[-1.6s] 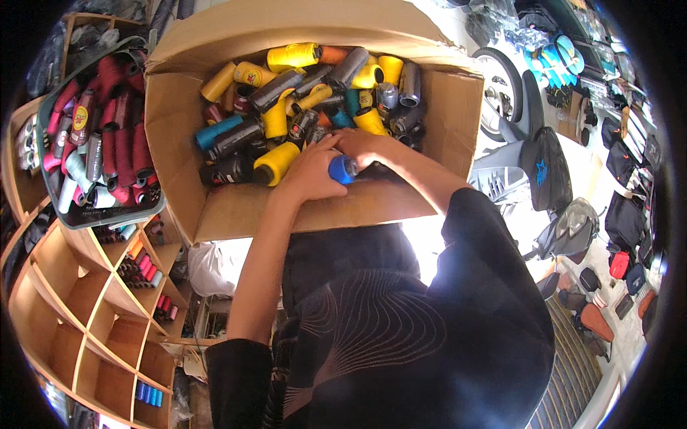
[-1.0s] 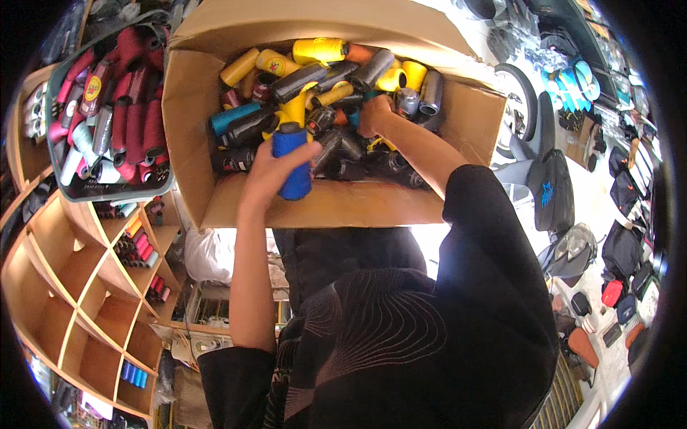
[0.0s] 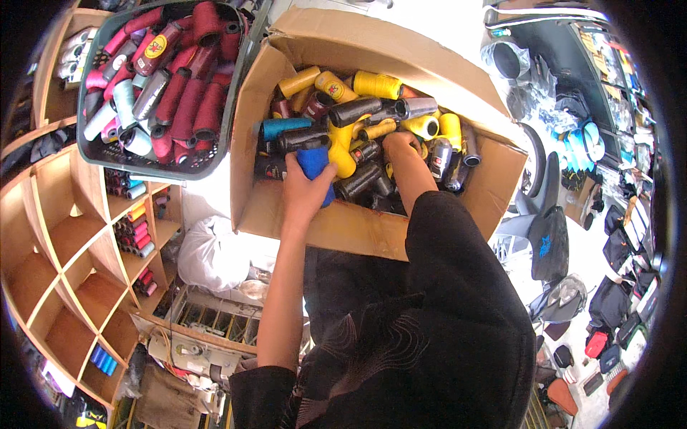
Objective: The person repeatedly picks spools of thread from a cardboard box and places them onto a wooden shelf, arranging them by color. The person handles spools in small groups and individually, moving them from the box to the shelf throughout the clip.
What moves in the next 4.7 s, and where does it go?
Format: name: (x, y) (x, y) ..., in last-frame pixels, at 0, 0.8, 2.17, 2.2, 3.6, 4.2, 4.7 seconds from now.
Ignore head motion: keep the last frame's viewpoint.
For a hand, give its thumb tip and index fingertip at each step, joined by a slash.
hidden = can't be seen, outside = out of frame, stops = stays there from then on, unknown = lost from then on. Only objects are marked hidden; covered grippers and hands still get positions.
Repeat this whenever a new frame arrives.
royal blue thread spool: (316, 172) (316, 152) (396, 152) stops
slim bright blue thread spool: hidden (390, 149) (293, 208) (292, 210) (285, 183) (287, 189) (288, 190)
teal green thread spool: hidden (418, 148) (424, 273) (422, 275) (412, 244) (415, 241) (399, 229)
dark grey wrapped thread spool: hidden hidden (460, 185) (460, 185) (434, 172) (439, 110) (439, 110)
left hand: (331, 164)/(305, 154) (333, 160)/(301, 144) (337, 216)/(345, 205) (335, 217)/(342, 206) (333, 182)/(331, 178) (337, 190)/(331, 185) (325, 190)/(317, 178)
right hand: (390, 161)/(396, 155) (388, 164)/(403, 154) (352, 290)/(346, 278) (358, 290)/(351, 279) (436, 166)/(430, 167) (409, 205)/(412, 201) (405, 201)/(416, 194)

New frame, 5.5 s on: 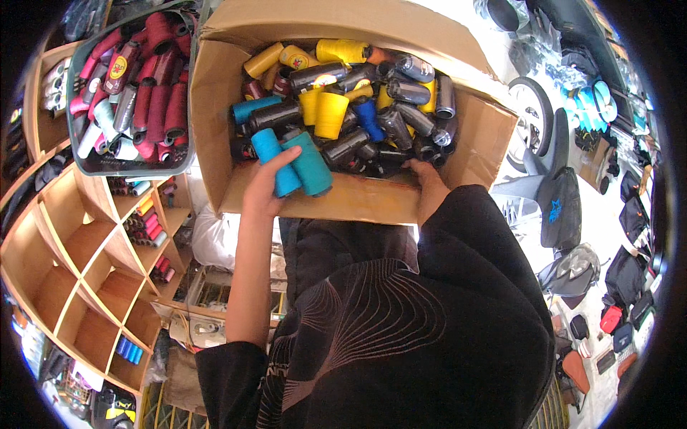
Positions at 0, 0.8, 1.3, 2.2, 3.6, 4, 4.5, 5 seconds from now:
slim bright blue thread spool: (276, 162) (275, 162) (278, 158) (309, 178) (280, 182) (277, 182) (264, 213) (227, 300)
teal green thread spool: (308, 163) (308, 163) (308, 160) (337, 186) (317, 181) (313, 178) (300, 205) (242, 295)
dark blue wrapped thread spool: hidden (401, 162) (398, 165) (393, 170) (374, 148) (360, 116) (359, 127) (359, 127)
left hand: (298, 149)/(293, 144) (296, 149)/(292, 143) (300, 148)/(290, 138) (334, 181)/(323, 154) (305, 178)/(296, 149) (300, 177)/(290, 148) (280, 207)/(273, 174) (225, 304)/(221, 275)
right hand: (401, 180)/(407, 173) (394, 174)/(400, 167) (388, 161)/(392, 156) (393, 171)/(389, 169) (376, 167)/(390, 140) (352, 122)/(385, 105) (402, 111)/(404, 104) (250, 407)/(251, 398)

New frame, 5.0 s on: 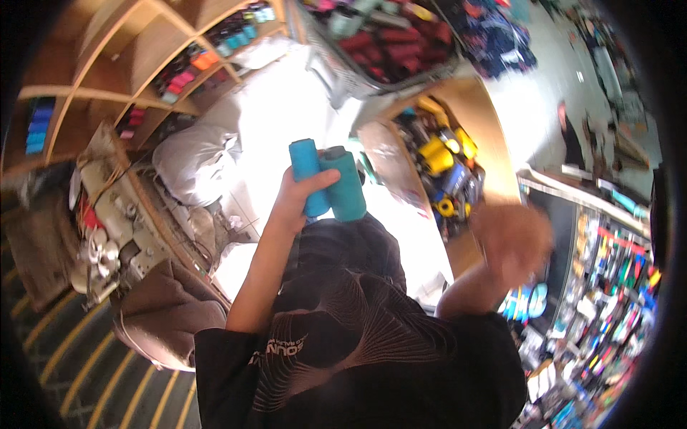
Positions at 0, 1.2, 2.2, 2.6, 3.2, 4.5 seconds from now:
slim bright blue thread spool: (309, 177) (67, 172) (47, 177) (53, 191) (41, 175) (56, 151)
teal green thread spool: (343, 184) (47, 167) (37, 164) (42, 176) (39, 163) (47, 79)
large turquoise thread spool: hidden (24, 123) (43, 85) (46, 84) (33, 139) (33, 139)
left hand: (330, 174)/(329, 156) (59, 159)/(68, 150) (41, 165)/(46, 165) (47, 180)/(51, 180) (39, 160)/(40, 160) (59, 149)/(45, 150)
right hand: (482, 224)/(479, 219) (59, 161)/(60, 158) (54, 89)/(55, 75) (54, 92)/(59, 76) (42, 136)/(43, 119) (52, 87)/(57, 71)

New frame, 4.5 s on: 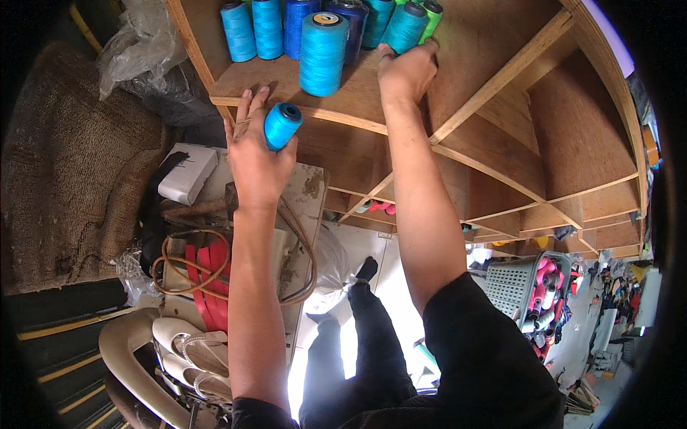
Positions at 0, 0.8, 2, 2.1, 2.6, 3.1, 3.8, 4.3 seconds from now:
slim bright blue thread spool: (281, 127) (285, 128) (310, 129) (370, 136) (431, 46) (283, 116) (252, 89) (251, 52)
large turquoise thread spool: (322, 55) (322, 55) (322, 55) (322, 55) (322, 55) (322, 55) (297, 57) (291, 52)
left hand: (286, 132)/(269, 90) (285, 135)/(272, 92) (347, 154)/(311, 120) (387, 168)/(346, 117) (395, 153)/(401, 115) (314, 129)/(291, 114) (284, 88)/(264, 82) (293, 72)/(249, 46)
right hand: (384, 45)/(415, 46) (387, 53)/(412, 52) (389, 150)/(395, 134) (409, 126)/(415, 104) (449, 21)/outside (366, 81)/(376, 63) (311, 95)/(321, 86) (313, 101)/(322, 73)

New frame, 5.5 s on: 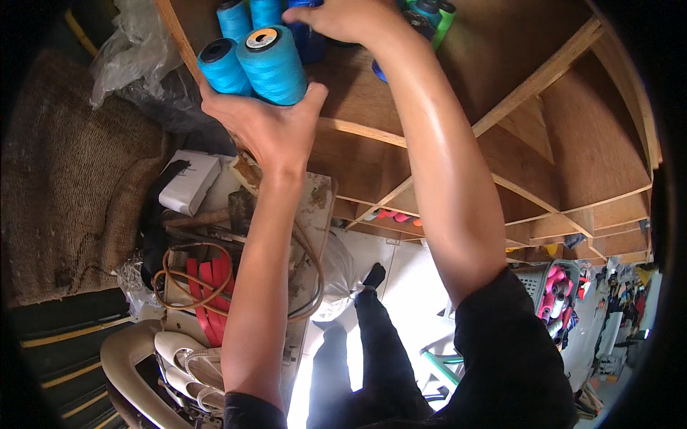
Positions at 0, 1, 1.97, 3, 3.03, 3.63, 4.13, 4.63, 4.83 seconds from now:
slim bright blue thread spool: (225, 70) (302, 25) stops
large turquoise thread spool: (273, 66) (339, 38) (336, 33) (333, 40) (334, 42) (344, 35) stops
glossy royal blue thread spool: (307, 36) (375, 26) (367, 49) (367, 56) (367, 56) (398, 47) (385, 47) stops
glossy navy blue thread spool: (382, 68) (382, 68) hidden (425, 67) (423, 72) (431, 60) (436, 52) (428, 53) (423, 52)
left hand: (314, 85)/(212, 75) (358, 71)/(276, 34) (323, 70)/(291, 52) (358, 87)/(332, 76) (362, 88)/(335, 76) (358, 66)/(301, 46) (334, 63)/(293, 40) (335, 66)/(306, 56) (333, 65)/(307, 58)
right hand: (312, 0)/outside (383, 22)/outside (366, 37)/(393, 13) (430, 29)/(426, 11) (431, 29)/(427, 13) (422, 49)/(442, 25) (376, 73)/(393, 84) (402, 97)/(412, 99) (390, 104)/(403, 99)

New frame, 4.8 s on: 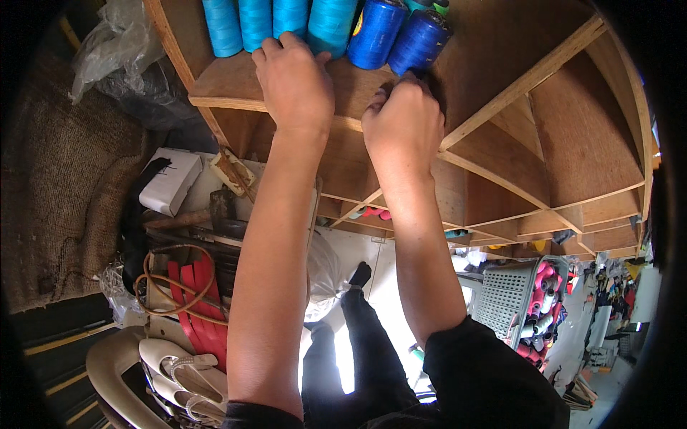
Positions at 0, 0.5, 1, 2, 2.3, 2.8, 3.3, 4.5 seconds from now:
glossy navy blue thread spool: (419, 44) (428, 65) stops
teal blue thread spool: hidden hidden hidden (490, 385) (490, 385) (490, 385) (490, 385) (474, 369)
left hand: (323, 56)/(296, 49) (323, 58)/(301, 51) (411, 253)/(406, 253) (488, 421)/(489, 418) (483, 413)/(480, 409) (482, 416)/(482, 411) (479, 409)/(479, 404) (473, 380)/(475, 362)
right hand: (382, 97)/(395, 92) (369, 248)/(373, 224) (398, 394)/(398, 390) outside outside outside (456, 428)/(458, 425) outside

